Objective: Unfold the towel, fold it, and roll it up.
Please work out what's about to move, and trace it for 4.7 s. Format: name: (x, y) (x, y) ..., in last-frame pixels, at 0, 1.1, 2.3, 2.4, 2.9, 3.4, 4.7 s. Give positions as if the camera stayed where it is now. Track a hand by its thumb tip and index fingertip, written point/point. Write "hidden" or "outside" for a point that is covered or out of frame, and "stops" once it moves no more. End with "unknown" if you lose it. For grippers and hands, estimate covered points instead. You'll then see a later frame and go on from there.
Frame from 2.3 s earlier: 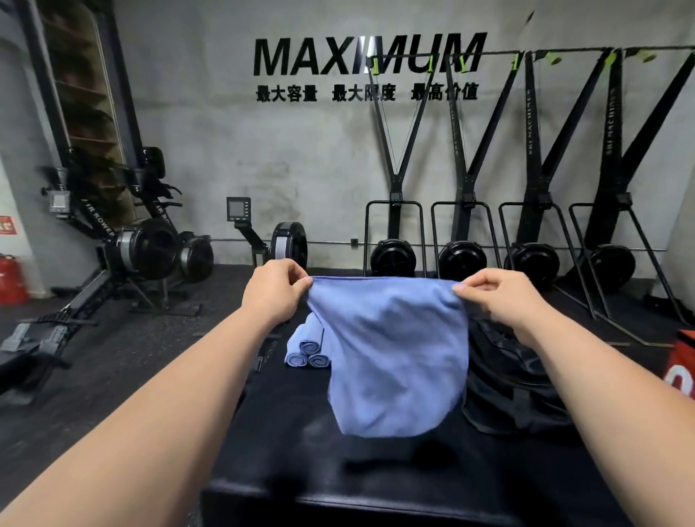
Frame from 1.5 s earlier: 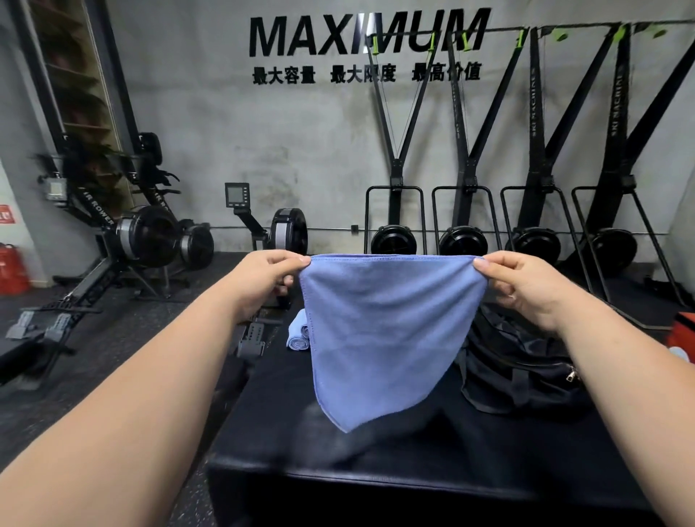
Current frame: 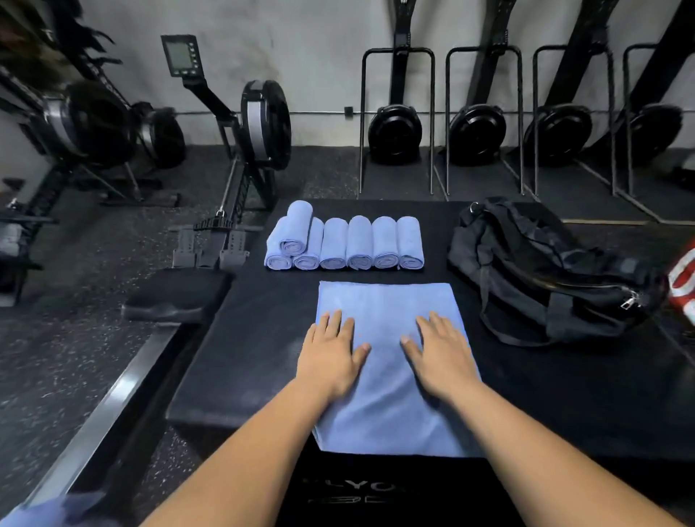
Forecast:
light blue towel: (389, 364) (397, 357) (394, 359) (395, 360) (394, 357) (391, 363) (395, 350)
left hand: (364, 341)/(348, 316) (299, 391)/(305, 387) (314, 426)/(302, 435) (312, 426)/(302, 437) (362, 416)/(348, 371) (334, 446)/(323, 379) (307, 392)/(312, 393)
right hand: (405, 338)/(422, 317) (389, 377)/(399, 341) (388, 378)/(398, 342) (388, 378)/(398, 342) (383, 377)/(395, 342) (450, 425)/(447, 374) (490, 397)/(489, 389)

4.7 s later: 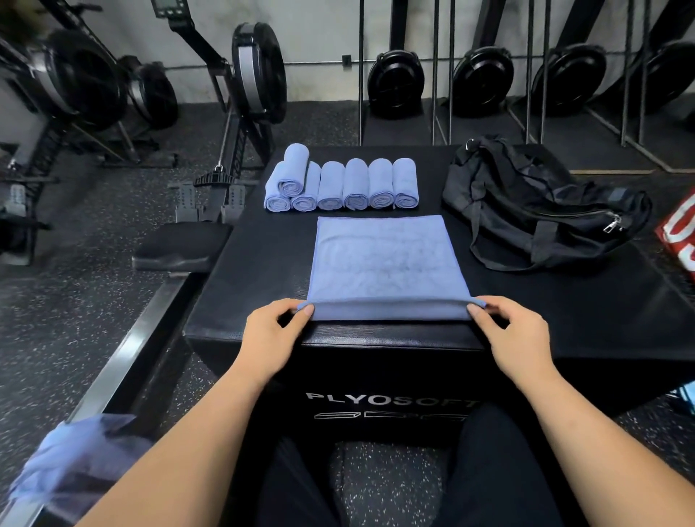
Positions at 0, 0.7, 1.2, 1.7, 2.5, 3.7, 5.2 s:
light blue towel: (387, 269) (389, 295) (388, 287) (385, 280) (386, 275) (386, 287) (410, 276)
left hand: (307, 307)/(311, 309) (304, 278)/(303, 293) (306, 278)/(311, 264) (314, 274)/(315, 255) (319, 287)/(314, 249) (371, 295)/(357, 260) (349, 288)/(339, 259)
right hand: (473, 308)/(472, 302) (473, 276)/(473, 274) (468, 278)/(459, 268) (457, 278)/(451, 252) (458, 282)/(458, 261) (393, 284)/(404, 259) (389, 278)/(390, 253)

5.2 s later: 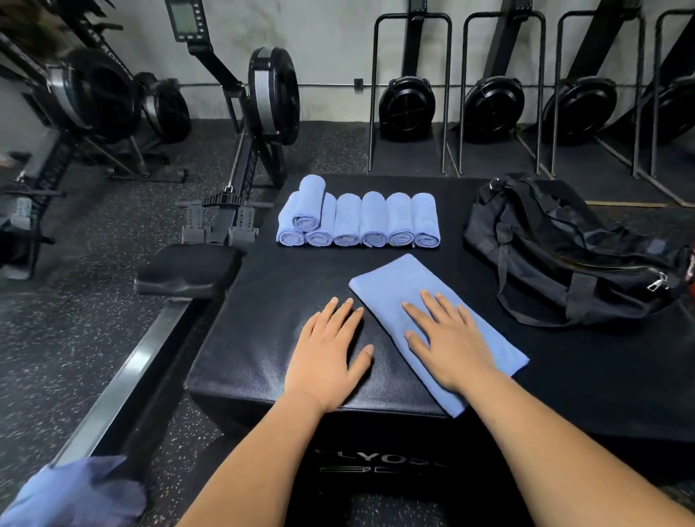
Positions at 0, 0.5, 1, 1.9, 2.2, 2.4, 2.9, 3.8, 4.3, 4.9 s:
light blue towel: (434, 329) (409, 321) (413, 324) stops
left hand: (369, 344)/(358, 308) (376, 352)/(373, 314) (382, 365)/(387, 337) (376, 389)/(385, 362) (381, 366)/(379, 360) (377, 361)/(376, 357) (376, 358)/(365, 362) (376, 376)/(374, 355) (370, 351)/(370, 354) (370, 353)/(373, 350)
right hand: (411, 331)/(411, 301) (408, 333)/(411, 304) (447, 375)/(442, 334) (460, 371)/(464, 366) (451, 383)/(462, 369) (451, 387)/(463, 369) (460, 369)/(473, 373) (463, 380)/(464, 362) (468, 354)/(465, 354) (466, 356)/(468, 352)

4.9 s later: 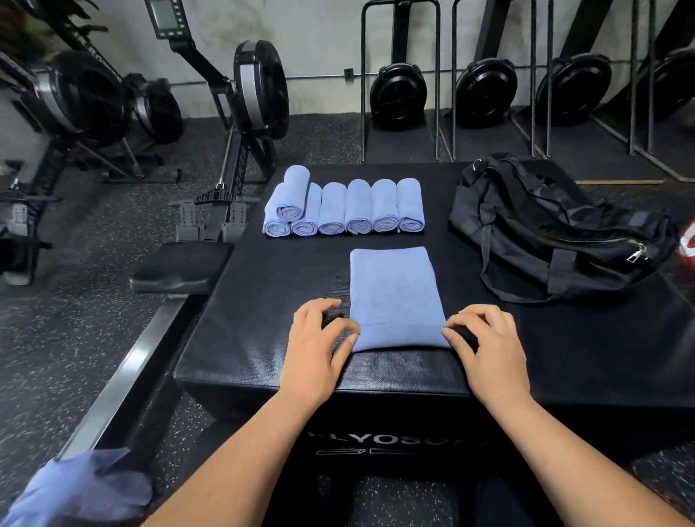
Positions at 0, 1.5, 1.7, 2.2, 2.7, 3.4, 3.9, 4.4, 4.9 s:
light blue towel: (396, 302) (397, 306) (397, 304) (397, 308) (399, 316) (398, 313) (399, 324) (398, 323) (383, 326)
left hand: (353, 335)/(356, 333) (353, 332)/(353, 321) (356, 331)/(353, 318) (354, 331)/(351, 324) (356, 327)/(343, 322) (356, 330)/(350, 314) (356, 319)/(347, 329) (353, 303)/(337, 315) (383, 329)/(363, 313)
right hand: (448, 335)/(449, 330) (449, 336)/(447, 328) (441, 335)/(445, 320) (446, 331)/(446, 320) (444, 332)/(452, 318) (443, 332)/(447, 313) (441, 316)/(444, 324) (432, 313)/(425, 311) (406, 331)/(403, 314)

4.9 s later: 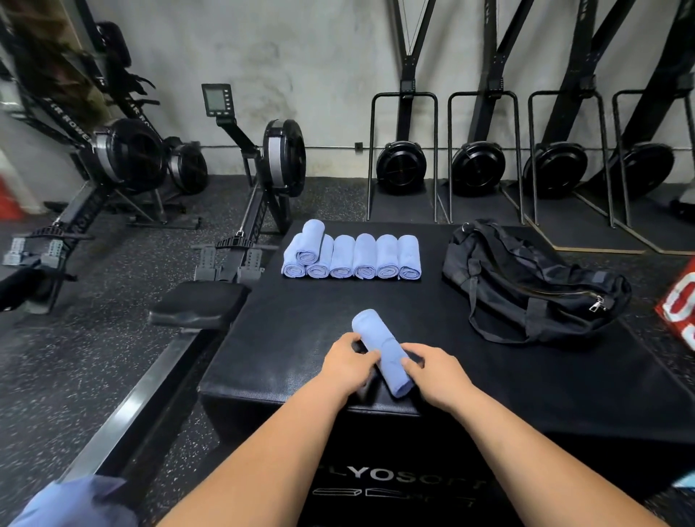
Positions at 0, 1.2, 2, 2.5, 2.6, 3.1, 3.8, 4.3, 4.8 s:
light blue towel: (383, 351) (346, 276) (338, 246) (335, 245) (334, 244) (331, 236) stops
left hand: (383, 354)/(366, 343) (329, 271)/(323, 263) (316, 258)/(314, 244) (317, 261)/(315, 246) (317, 261)/(314, 244) (302, 264)/(294, 238) (171, 378)/(147, 342) (95, 463)/(68, 433) outside
right hand: (403, 359)/(401, 345) (344, 277)/(348, 260) (338, 235)/(343, 225) (330, 240)/(333, 234) (328, 243)/(333, 232) (312, 250)/(317, 231) (181, 348)/(186, 311) (96, 426)/(107, 386) (63, 505)/(74, 465)

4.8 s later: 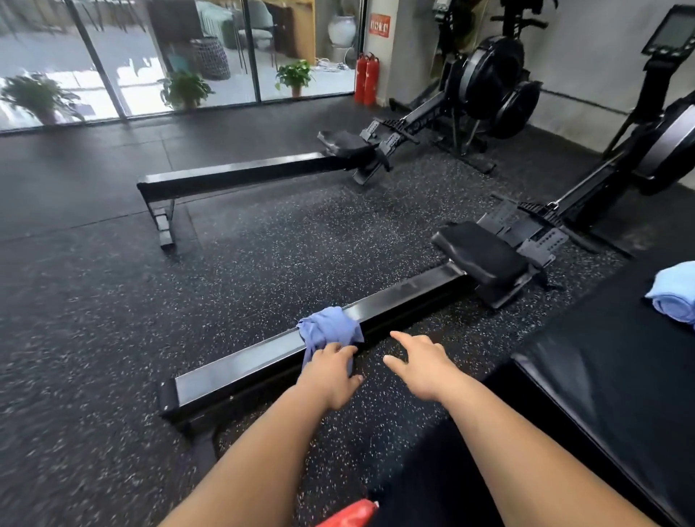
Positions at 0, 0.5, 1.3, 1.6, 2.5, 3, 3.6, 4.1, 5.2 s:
light blue towel: (329, 330) (329, 330) (325, 319) (325, 320) (339, 299) (366, 278) (548, 276) outside outside
left hand: (362, 376)/(353, 345) (330, 375)/(324, 348) (313, 363)/(314, 338) (315, 362)/(316, 338) (329, 325)/(326, 307) (358, 256)/(356, 260) (529, 198)/(533, 192) outside outside
right hand: (386, 355)/(394, 330) (347, 361)/(351, 340) (326, 346)/(330, 329) (338, 352)/(335, 328) (372, 277)/(357, 261) (401, 230)/(396, 227) outside/(666, 222) unknown

